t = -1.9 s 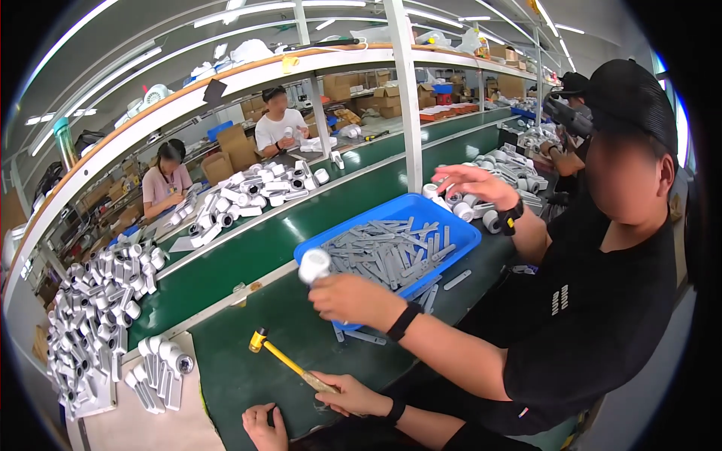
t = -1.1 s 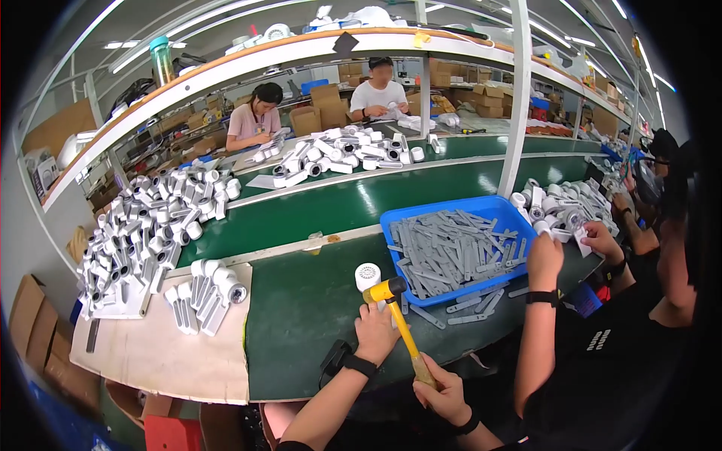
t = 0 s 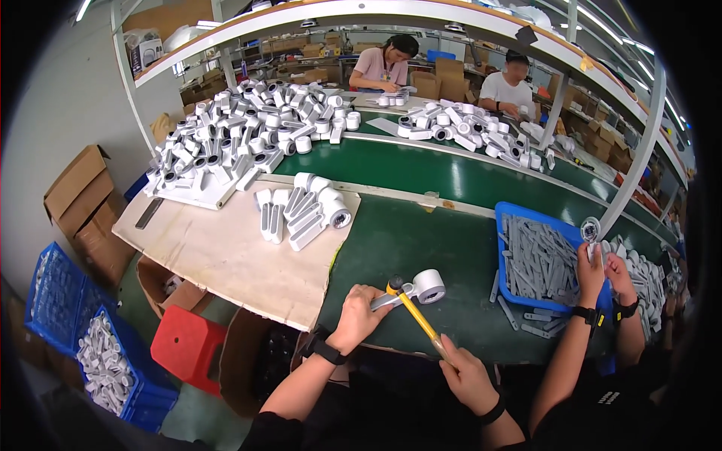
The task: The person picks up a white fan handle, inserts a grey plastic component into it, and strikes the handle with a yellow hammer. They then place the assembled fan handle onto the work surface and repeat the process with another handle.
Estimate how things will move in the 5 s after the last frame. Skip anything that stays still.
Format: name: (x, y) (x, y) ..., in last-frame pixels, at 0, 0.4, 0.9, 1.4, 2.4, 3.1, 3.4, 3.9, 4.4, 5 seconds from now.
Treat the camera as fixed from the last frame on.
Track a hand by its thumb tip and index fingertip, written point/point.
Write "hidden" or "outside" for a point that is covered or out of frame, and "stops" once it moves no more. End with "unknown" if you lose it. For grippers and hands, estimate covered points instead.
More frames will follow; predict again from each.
yellow hammer: (420, 318) (419, 315) (400, 323) (396, 329) (442, 314) (409, 307) (399, 313) (387, 321) (414, 306) (441, 281)
white handheld fan with grey insert: (410, 293) (407, 294) (404, 294) (405, 296) (397, 299) (382, 286) (386, 281) (384, 285) (382, 285) (332, 234)
left hand: (388, 307)/(382, 298) (387, 308)/(378, 296) (377, 316)/(368, 305) (376, 317)/(365, 307) (366, 300)/(368, 295) (366, 303)/(361, 293) (367, 304)/(362, 294) (364, 308)/(355, 299) (364, 306)/(356, 296) (320, 248)/(310, 238)
right hand: (446, 366)/(450, 335) (443, 365)/(445, 334) (435, 371)/(433, 340) (433, 376)/(430, 346) (451, 371)/(459, 340) (429, 359)/(434, 329) (426, 362)/(425, 332) (419, 370)/(416, 340) (435, 355)/(437, 325) (444, 328)/(451, 300)

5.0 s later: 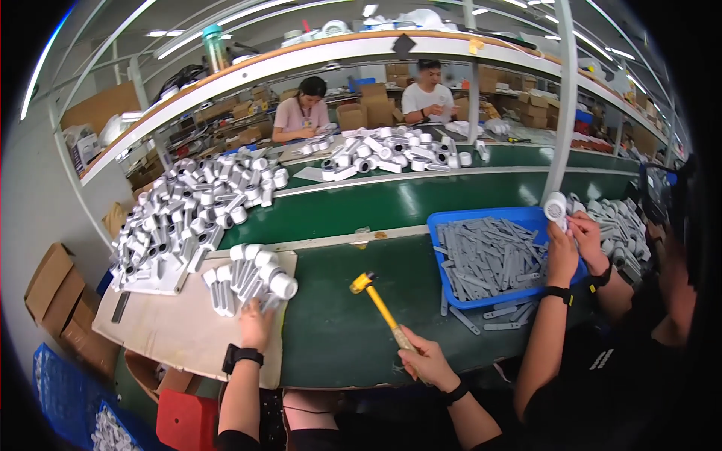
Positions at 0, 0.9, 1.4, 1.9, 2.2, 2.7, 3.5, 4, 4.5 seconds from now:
yellow hammer: (385, 311) (383, 308) (380, 311) (383, 307) (381, 312) (433, 349) (404, 332) (392, 347) (385, 349)
white handheld fan with grey insert: (557, 213) (557, 213) (557, 213) (557, 213) (557, 213) (397, 288) (378, 321) stops
left hand: (270, 311)/(259, 303) (372, 357)/(365, 351) (380, 359)/(373, 364) (384, 361)/(377, 366) (381, 359)/(374, 361) (419, 337)/(390, 304) (361, 342)/(353, 334) stops
right hand: (401, 354)/(401, 326) (391, 355)/(394, 326) (394, 356)/(398, 327) (394, 360)/(399, 329) (395, 365)/(399, 332) (435, 399)/(445, 367) (430, 382)/(431, 350) (429, 389)/(422, 360) (424, 391)/(416, 362)

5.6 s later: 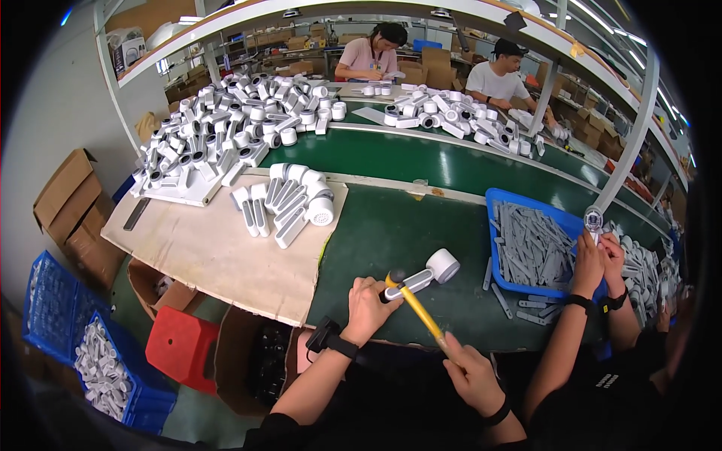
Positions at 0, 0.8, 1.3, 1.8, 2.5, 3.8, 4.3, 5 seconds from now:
yellow hammer: (421, 311) (446, 302) (410, 297) (407, 296) (381, 313) (437, 269) (440, 267) (444, 268)
white handheld fan with grey insert: (423, 277) (396, 281) (386, 273) (387, 271) (385, 278) (290, 234) (296, 237) (296, 237)
left hand: (396, 300)/(390, 289) (360, 281)/(370, 280) (368, 290)/(358, 279) (370, 289)/(362, 281) (359, 297)/(349, 287) (274, 253)/(267, 236) (403, 317)/(398, 318) (418, 327)/(407, 335)
right hand: (447, 365)/(447, 334) (455, 363)/(462, 332) (436, 351)/(438, 317) (433, 346)/(431, 315) (416, 360)/(410, 330) (442, 319)/(444, 292) (439, 321)/(446, 291) (440, 325)/(452, 292)

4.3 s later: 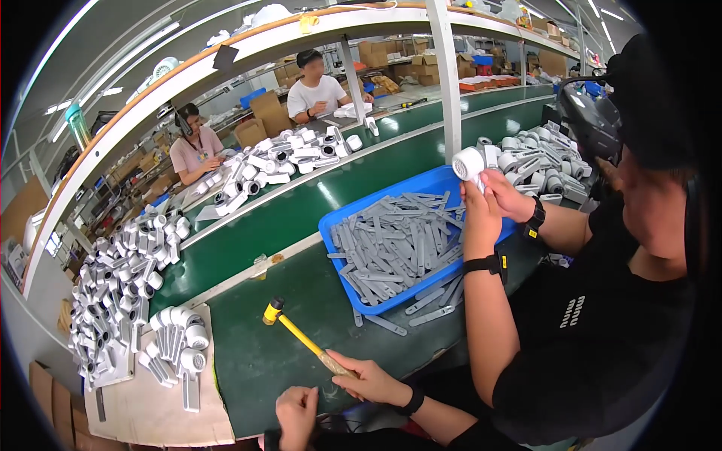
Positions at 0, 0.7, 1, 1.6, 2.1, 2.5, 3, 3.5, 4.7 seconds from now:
yellow hammer: (302, 337) (307, 336) (303, 346) (369, 346) (311, 365) (298, 374) (296, 380) (280, 399) (305, 360)
white handheld fan with grey insert: (472, 169) (472, 169) (472, 169) (314, 303) (275, 357) (278, 353) (277, 356) (274, 359) (266, 366)
left hand: (309, 392)/(306, 395) (322, 397)/(318, 408) (324, 393)/(314, 390) (352, 339)/(336, 320) (275, 378)/(264, 369) (277, 375)/(268, 372) (277, 379)/(265, 371) stops
right hand: (335, 382)/(326, 351) (338, 385)/(331, 350) (346, 395)/(335, 361) (394, 404)/(387, 368) (360, 408)/(343, 378) (354, 406)/(333, 381) (349, 405)/(323, 382) (337, 420)/(308, 400) (355, 391)/(334, 365)

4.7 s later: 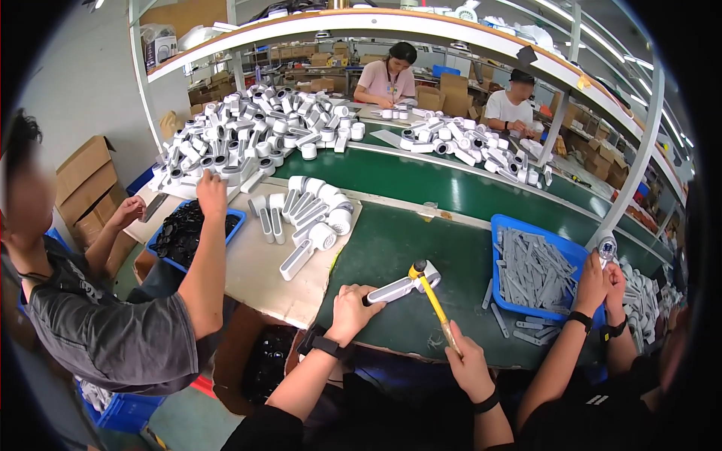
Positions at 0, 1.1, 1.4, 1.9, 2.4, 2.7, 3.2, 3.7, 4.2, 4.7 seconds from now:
yellow hammer: (435, 303) (403, 306) (390, 311) (374, 322) (416, 303) (428, 296) (445, 286) (440, 289) stops
white handheld fan with grey insert: (403, 286) (383, 286) (381, 288) (382, 285) (380, 288) (382, 281) (325, 238) (333, 241) stops
left hand: (380, 307)/(375, 293) (365, 301)/(357, 293) (363, 306)/(355, 295) (355, 308)/(346, 299) (357, 307)/(350, 293) (363, 293)/(364, 274) (314, 256)/(308, 238) (413, 350)/(406, 354) (329, 381)/(324, 371) (323, 375)/(323, 371)
right hand: (450, 353)/(455, 322) (426, 359)/(424, 329) (417, 360)/(415, 329) (405, 366)/(401, 336) (433, 351)/(437, 321) (438, 344)/(448, 315) (444, 337)/(452, 311) (437, 336)/(445, 310) (444, 341)/(449, 315) (441, 342)/(449, 317)

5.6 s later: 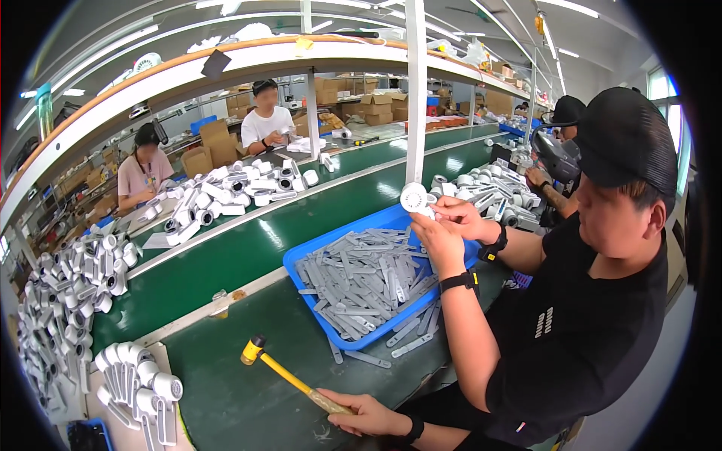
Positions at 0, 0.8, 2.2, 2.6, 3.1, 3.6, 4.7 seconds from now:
yellow hammer: (287, 375) (287, 371) (287, 394) (334, 375) (335, 380) (294, 393) (270, 405)
white handheld fan with grey insert: (419, 204) (419, 204) (419, 204) (419, 204) (264, 364) (253, 397) (255, 392)
left hand: outside outside outside (320, 387)/(300, 370) (286, 387)/(265, 371) (256, 410)/(245, 404) (259, 413)/(245, 406)
right hand: (331, 421)/(317, 390) (329, 418)/(316, 386) (338, 433)/(323, 404) (369, 423)/(363, 395) (381, 426)/(367, 395) (347, 432)/(329, 406) (334, 435)/(310, 414)

